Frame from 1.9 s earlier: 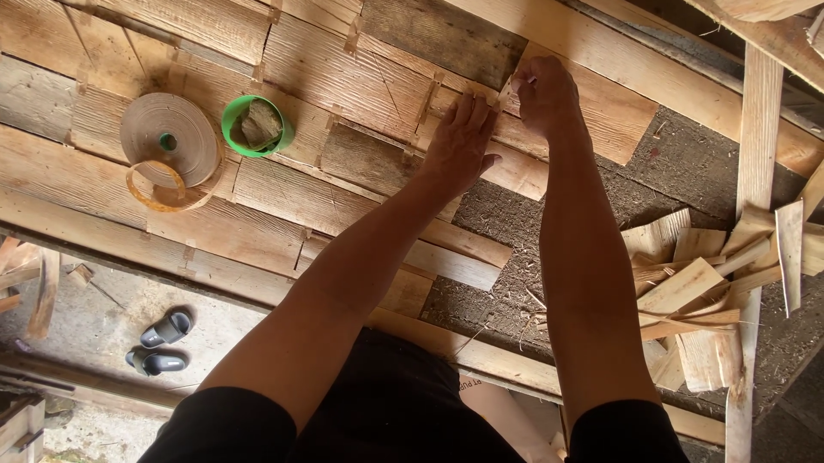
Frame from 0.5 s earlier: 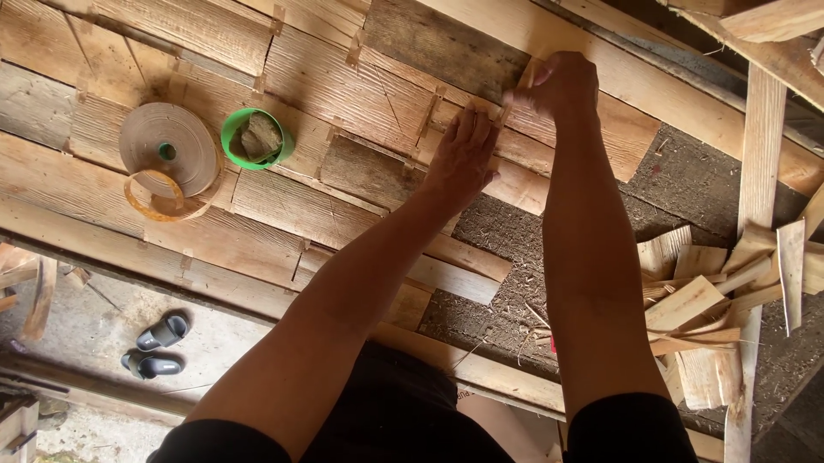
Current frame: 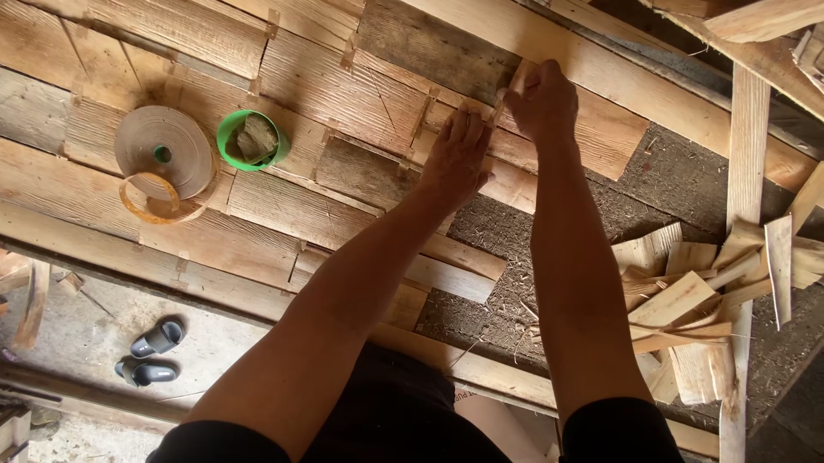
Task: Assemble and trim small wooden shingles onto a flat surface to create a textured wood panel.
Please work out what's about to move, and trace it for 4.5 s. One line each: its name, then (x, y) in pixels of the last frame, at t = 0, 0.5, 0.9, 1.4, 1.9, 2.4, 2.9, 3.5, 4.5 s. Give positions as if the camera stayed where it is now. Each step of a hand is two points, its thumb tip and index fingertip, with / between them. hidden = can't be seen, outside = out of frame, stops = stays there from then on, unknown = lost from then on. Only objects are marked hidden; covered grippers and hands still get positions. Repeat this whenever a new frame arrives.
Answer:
left hand: (494, 178)/(486, 117) (480, 175)/(478, 116) (483, 183)/(487, 126) (478, 186)/(484, 125) (475, 190)/(483, 130) (466, 176)/(483, 133) (464, 170)/(486, 129) (465, 174)/(485, 130) (457, 167)/(484, 128)
right hand: (503, 96)/(530, 87) (495, 132)/(515, 98) (494, 105)/(524, 97) (495, 93)/(522, 103) (499, 117)/(522, 102) (496, 124)/(524, 103) (502, 95)/(525, 101) (498, 97)/(527, 92) (485, 163)/(524, 97)

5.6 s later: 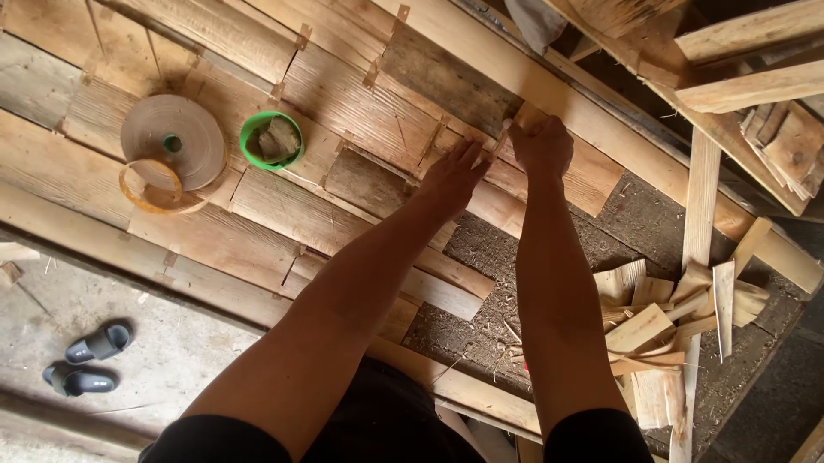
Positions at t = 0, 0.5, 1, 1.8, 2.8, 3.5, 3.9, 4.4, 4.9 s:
left hand: (462, 181)/(487, 154) (452, 178)/(482, 141) (378, 240)/(364, 196) (354, 243)/(326, 198) (359, 245)/(328, 200) (351, 236)/(333, 199) (350, 236)/(332, 200) (350, 237)/(322, 196) (290, 262)/(246, 215)
right hand: (508, 123)/(534, 134) (482, 175)/(519, 132) (477, 156)/(522, 126) (407, 167)/(448, 130) (445, 99)/(470, 109) (418, 161)/(452, 118) (401, 208)/(418, 172) (352, 295)/(367, 257) (352, 300)/(357, 260)

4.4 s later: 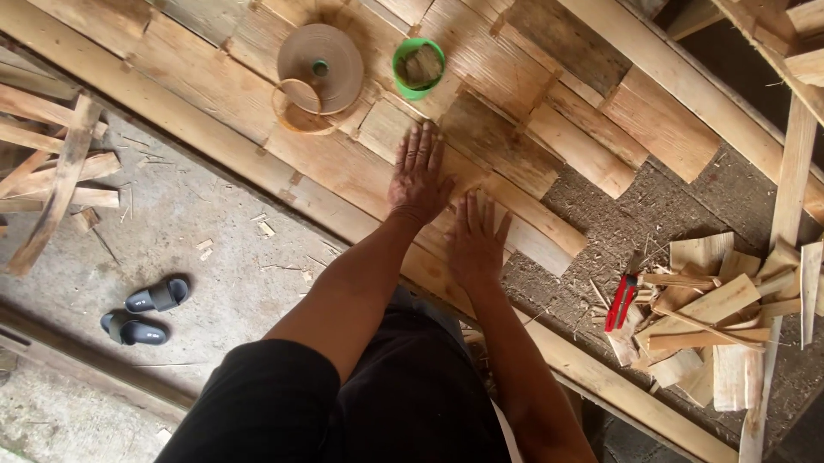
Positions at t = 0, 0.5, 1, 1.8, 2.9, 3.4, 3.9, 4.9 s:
left hand: (455, 174)/(437, 131) (397, 189)/(367, 138) (370, 207)/(348, 148) (383, 228)/(384, 176) (347, 278)/(353, 223) (356, 233)/(344, 177) (344, 207)/(321, 144) (385, 159)/(360, 82)
right hand: (444, 233)/(464, 198) (441, 240)/(454, 200) (427, 243)/(442, 201) (405, 232)/(437, 194) (400, 230)/(441, 202) (403, 230)/(443, 201) (401, 227)/(441, 199) (401, 220)/(441, 190)

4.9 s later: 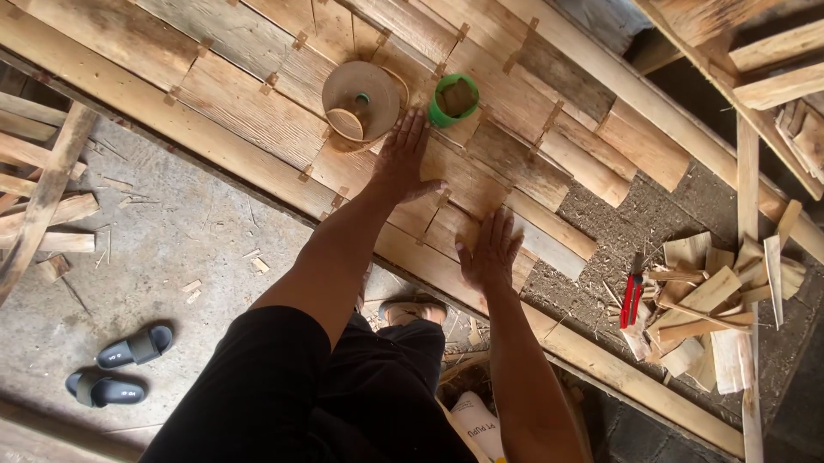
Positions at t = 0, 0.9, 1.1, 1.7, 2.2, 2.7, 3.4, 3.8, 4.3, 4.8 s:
left hand: (448, 184)/(424, 119) (443, 234)/(433, 177) (430, 224)/(406, 175) (376, 262)/(348, 210) (365, 248)/(333, 195) (373, 244)/(345, 189) (358, 276)/(329, 231) (410, 303)/(399, 249) (418, 303)/(407, 252) (419, 310)/(409, 257)
right hand: (458, 239)/(491, 211) (458, 237)/(492, 209) (459, 236)/(492, 208) (452, 234)/(486, 203) (455, 232)/(491, 203) (456, 234)/(493, 205) (456, 241)/(491, 211) (456, 252)/(486, 222) (452, 316)/(489, 293) (454, 336)/(502, 323)

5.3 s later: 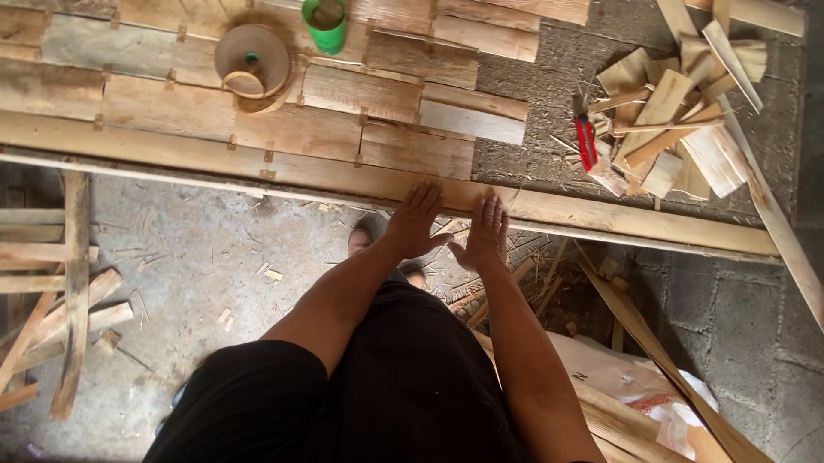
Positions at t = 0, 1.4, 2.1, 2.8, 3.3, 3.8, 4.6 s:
red utility knife: (585, 139) (585, 139) (585, 139) (585, 139) (585, 139) (610, 127) (591, 134)
pile of wood offcuts: (661, 122) (661, 122) (685, 105) (682, 115) stops
left hand: (451, 237)/(441, 191) (455, 214)/(463, 184) (527, 211)/(516, 175) (522, 215)/(519, 179) (516, 218)/(516, 180) (512, 216)/(516, 179) (508, 215)/(516, 177)
right hand: (450, 244)/(484, 198) (497, 203)/(512, 169) (602, 156)/(634, 123) (635, 146)/(648, 122) (636, 133)/(656, 110) (605, 141)/(617, 129) (580, 148)/(583, 151)

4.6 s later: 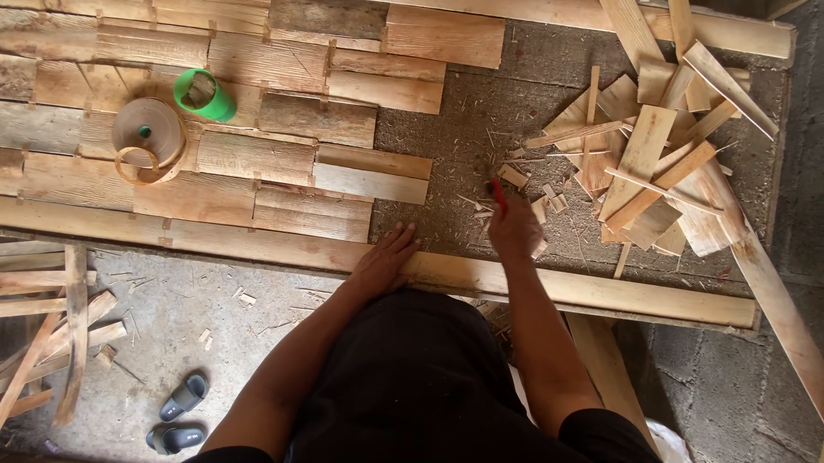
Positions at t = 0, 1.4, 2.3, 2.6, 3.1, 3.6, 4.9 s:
red utility knife: (498, 193) (553, 214) stops
square pale wood shingle: hidden (609, 122) (592, 177) stops
right hand: (498, 203)/(507, 205) (620, 101)/(613, 101) (635, 206)/(650, 203) (632, 186)/(674, 173) (616, 184)/(636, 167) (612, 130)/(622, 112) (790, 184)/(820, 168)

